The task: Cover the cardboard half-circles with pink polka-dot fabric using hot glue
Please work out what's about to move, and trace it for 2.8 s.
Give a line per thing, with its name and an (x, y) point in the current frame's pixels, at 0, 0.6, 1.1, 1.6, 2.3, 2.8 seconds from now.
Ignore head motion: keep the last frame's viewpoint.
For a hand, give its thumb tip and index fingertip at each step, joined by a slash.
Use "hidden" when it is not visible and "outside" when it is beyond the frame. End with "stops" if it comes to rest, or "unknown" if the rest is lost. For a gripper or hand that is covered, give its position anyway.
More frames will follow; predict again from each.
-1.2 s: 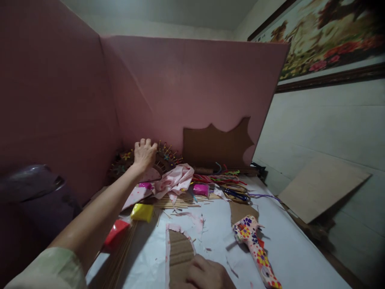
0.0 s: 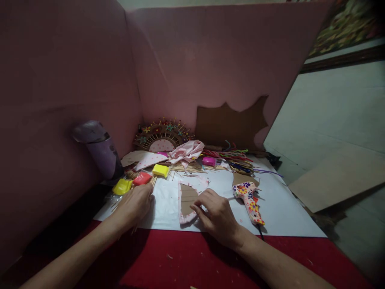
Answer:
cardboard half-circle edged with pink fabric: (188, 204) (190, 203) (190, 201) (199, 214) (197, 215) (200, 217)
left hand: (150, 195)/(150, 198) (162, 187)/(165, 183) (188, 179)/(185, 177) (199, 190)/(192, 184) (200, 193)/(193, 187) (195, 184)/(195, 189)
right hand: (194, 204)/(196, 210) (206, 188)/(203, 193) (197, 202)/(199, 203) (204, 188)/(202, 195) (201, 192)/(203, 199) (203, 190)/(206, 195)

